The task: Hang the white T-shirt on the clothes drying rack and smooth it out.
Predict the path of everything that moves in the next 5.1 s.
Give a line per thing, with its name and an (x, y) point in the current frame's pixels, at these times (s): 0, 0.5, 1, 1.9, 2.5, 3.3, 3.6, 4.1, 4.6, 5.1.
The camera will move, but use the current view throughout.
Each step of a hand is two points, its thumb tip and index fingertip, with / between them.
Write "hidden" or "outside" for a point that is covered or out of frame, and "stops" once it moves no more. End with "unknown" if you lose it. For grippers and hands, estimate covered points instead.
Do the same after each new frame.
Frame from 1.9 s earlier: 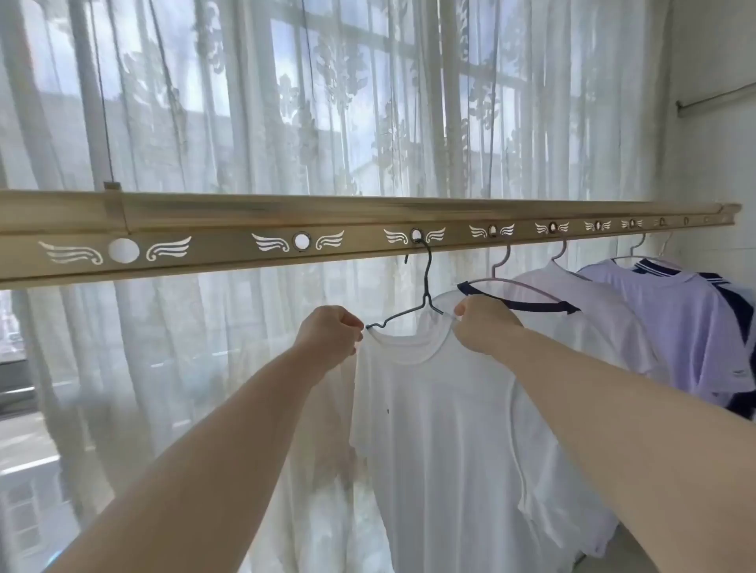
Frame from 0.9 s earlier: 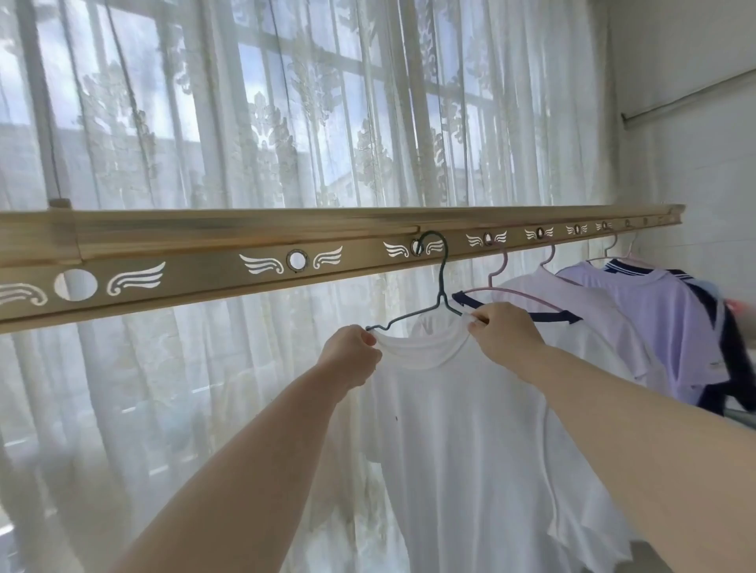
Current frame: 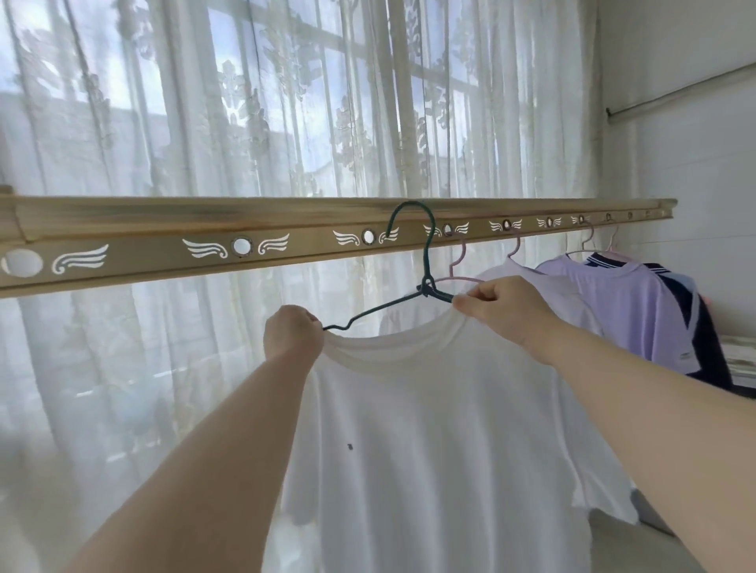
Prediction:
plain white T-shirt: (443, 467) (437, 479) (428, 481) (382, 492) (432, 518) (440, 514) (399, 522) (378, 502) (333, 488) (307, 471)
dark green wire hanger: (426, 284) (446, 290) (419, 298) (348, 305) (380, 311) (404, 299) (370, 303) (329, 299) (292, 291) (270, 295)
left hand: (307, 326)/(315, 328) (323, 339)/(327, 334) (359, 338)/(366, 335) (304, 333)/(314, 340) (338, 344)/(348, 351) (290, 394)/(289, 391) (332, 341)/(341, 349) (293, 342)/(301, 348) (263, 322)/(270, 320) (249, 321)/(257, 316)
right hand: (451, 298)/(462, 315) (464, 307)/(469, 317) (438, 319)/(442, 326) (541, 391)/(538, 390) (454, 334)/(470, 328) (466, 320)/(450, 336) (444, 337)/(450, 348) (373, 321)/(369, 331) (315, 322)/(324, 335) (274, 331)/(283, 341)

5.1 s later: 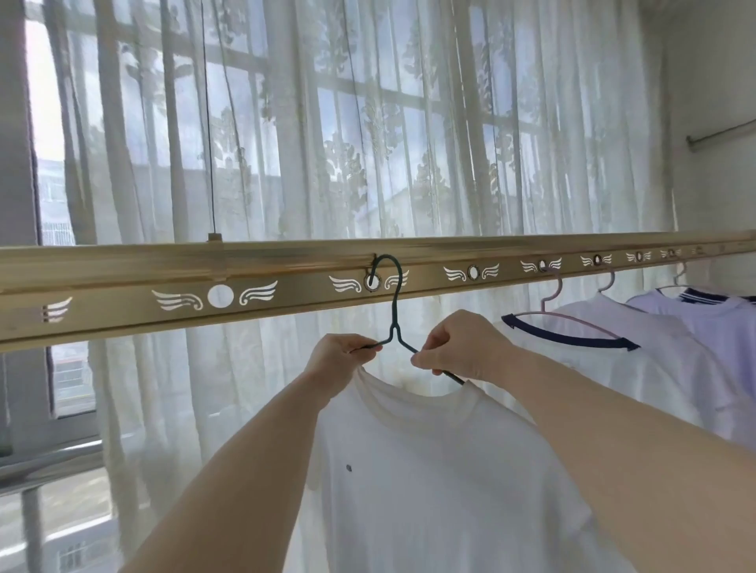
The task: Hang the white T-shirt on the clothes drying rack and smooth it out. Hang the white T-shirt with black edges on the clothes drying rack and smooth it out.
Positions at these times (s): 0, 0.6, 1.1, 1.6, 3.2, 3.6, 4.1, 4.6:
plain white T-shirt: (437, 502) (410, 510) outside outside (498, 443) stops
dark green wire hanger: (395, 326) (383, 350) (390, 345) (414, 367) (397, 363) stops
white T-shirt with black trim: (608, 376) (608, 376) (608, 376) (608, 376) (639, 445) (622, 439) (635, 443) (615, 463)
pink plastic hanger: (546, 312) (546, 312) (546, 312) (546, 312) (537, 303) (539, 315) (536, 309) (527, 335)
left hand: (376, 349)/(382, 345) (361, 372)/(367, 371) (359, 374)/(368, 373) (400, 341)/(393, 337) (593, 309)/(584, 311) (577, 318)/(588, 320) (587, 310)/(593, 313) (584, 334)/(577, 343)
right hand: (414, 358)/(424, 367) (396, 383)/(407, 389) (502, 418)/(524, 414) (562, 464)/(548, 460) (639, 336)/(627, 341) (631, 353)/(614, 354) (635, 347)/(624, 355) (662, 371)/(648, 375)

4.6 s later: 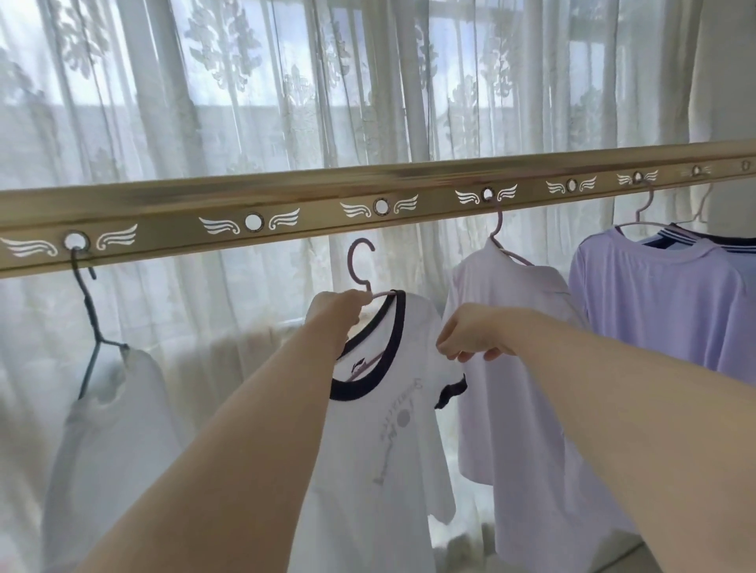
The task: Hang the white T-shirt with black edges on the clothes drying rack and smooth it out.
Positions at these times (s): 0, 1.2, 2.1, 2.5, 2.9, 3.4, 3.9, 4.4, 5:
white T-shirt with black trim: (378, 443) (370, 474) (411, 505) (444, 512) (435, 517) (465, 503) (431, 470) (431, 472) (452, 458)
pink plastic hanger: (369, 293) (322, 340) (344, 327) (309, 364) (307, 337) (311, 331) (350, 348) (370, 326) (388, 305)
left hand: (370, 299)/(364, 309) (319, 346)/(326, 350) (336, 334)/(343, 330) (305, 342)/(311, 329) (336, 331)/(328, 331) (335, 324)/(329, 324) (374, 333)/(374, 335) (342, 326)/(332, 315) (383, 412)/(394, 379)
right hand: (443, 347)/(439, 349) (460, 349)/(458, 350) (414, 361)/(409, 365) (416, 351)/(437, 351) (426, 361)/(433, 363) (411, 354)/(420, 357) (405, 332)/(403, 320) (426, 327)/(434, 340) (408, 309)/(423, 325)

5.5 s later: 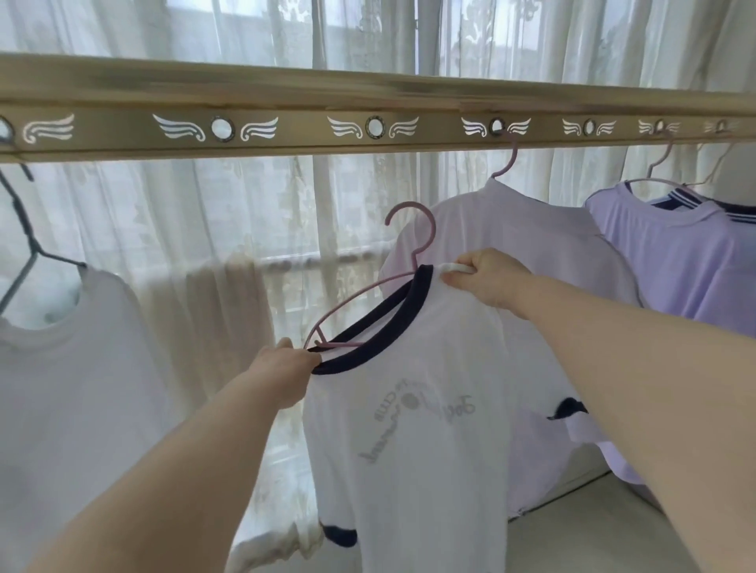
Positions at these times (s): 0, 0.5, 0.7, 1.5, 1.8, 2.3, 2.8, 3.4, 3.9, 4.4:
white T-shirt with black trim: (419, 431) (409, 430) (399, 428) (405, 402) (402, 419) (406, 419) (427, 423) (396, 344) (385, 322) (372, 337)
pink plastic hanger: (411, 274) (407, 281) (406, 283) (431, 234) (435, 245) (364, 243) (389, 255) (381, 179) (372, 181) (372, 199)
left hand: (293, 373)/(314, 369) (269, 357)/(278, 364) (303, 311)/(322, 316) (288, 261)/(303, 259) (314, 259)/(330, 262) (292, 270)/(306, 273) (320, 277)/(333, 283) (366, 224)/(351, 214) (349, 219)/(340, 221) (343, 230)/(340, 231)
right hand: (440, 270)/(460, 289) (437, 277)/(446, 288) (439, 271)/(443, 277) (461, 244)/(457, 254) (463, 253)/(459, 267) (486, 272)/(503, 294) (446, 267)/(447, 278) (402, 195)/(403, 206) (382, 202)/(378, 207) (375, 214)/(378, 225)

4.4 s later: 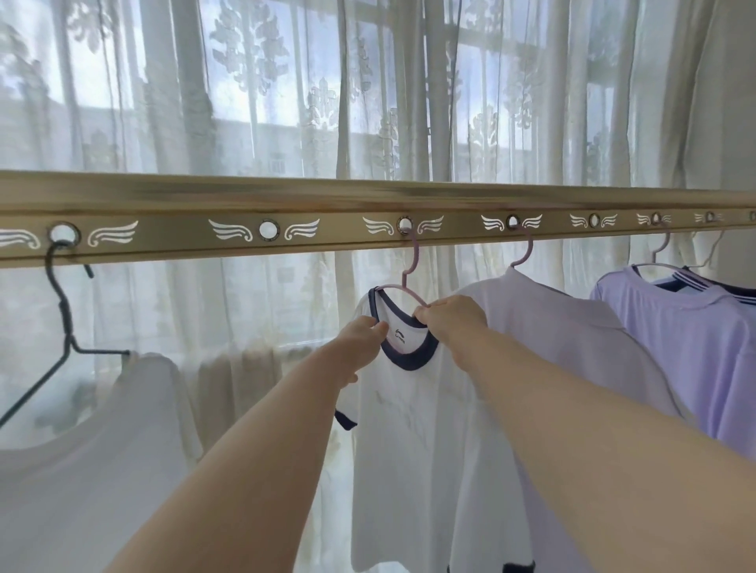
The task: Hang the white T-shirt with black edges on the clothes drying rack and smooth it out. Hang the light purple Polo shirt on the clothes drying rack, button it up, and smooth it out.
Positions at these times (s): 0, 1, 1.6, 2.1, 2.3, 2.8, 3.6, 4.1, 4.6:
white T-shirt with black trim: (425, 449) (508, 554) (447, 379) stops
light purple polo shirt: (561, 343) (561, 343) (557, 459) (529, 430) (525, 433) (504, 439) (570, 465) (591, 470) (596, 476)
pink plastic hanger: (514, 265) (514, 265) (514, 265) (511, 276) (501, 274) (514, 268) (586, 301) (604, 301) (602, 308)
left hand: (383, 322)/(376, 321) (497, 304)/(513, 293) (597, 350)/(612, 357) (561, 281)/(546, 301) (565, 279)/(555, 296) (554, 284)/(544, 296) (576, 321)/(551, 299) (571, 325)/(567, 331) (663, 321)/(638, 311)
right hand: (420, 307)/(421, 317) (545, 503)/(503, 473) (711, 327)/(678, 311) (600, 306)/(605, 320) (569, 288)/(568, 308) (574, 339)/(564, 324) (651, 320)/(652, 337) (671, 320)/(667, 337) (676, 327)/(663, 338)

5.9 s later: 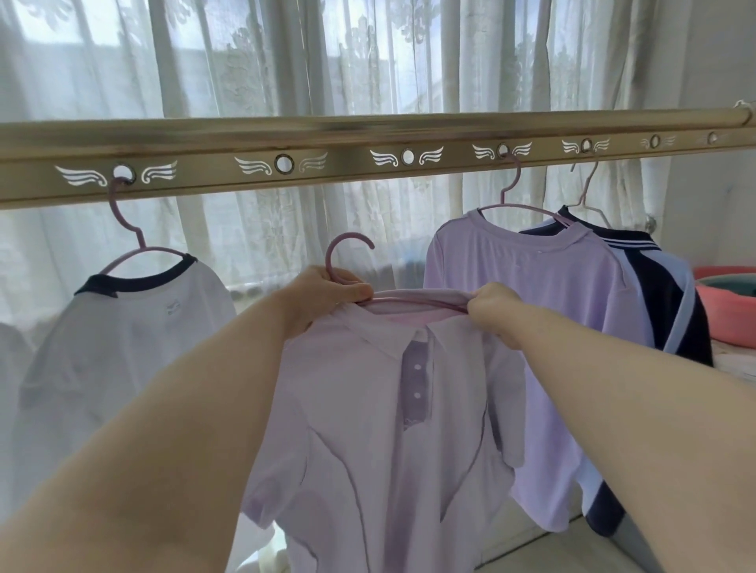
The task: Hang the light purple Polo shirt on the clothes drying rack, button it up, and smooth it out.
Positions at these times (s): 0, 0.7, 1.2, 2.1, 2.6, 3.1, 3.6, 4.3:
light purple polo shirt: (390, 431) (383, 433) (408, 443) (388, 446) (380, 440) (392, 431) (387, 449) (386, 449)
pink plastic hanger: (343, 287) (319, 279) (301, 331) (258, 332) (332, 357) (309, 303) (292, 298) (354, 328)
left hand: (372, 295)/(370, 299) (340, 260)/(317, 253) (411, 300)/(403, 300) (386, 299)/(385, 297) (406, 342)/(385, 335) (395, 347)/(382, 323) (411, 309)/(410, 303) (344, 332)/(361, 338)
right hand: (478, 312)/(472, 316) (480, 300)/(478, 304) (453, 301)/(458, 305) (391, 346)/(377, 336) (395, 326)/(393, 334) (446, 303)/(445, 297) (413, 319)/(466, 293) (441, 352)/(425, 348)

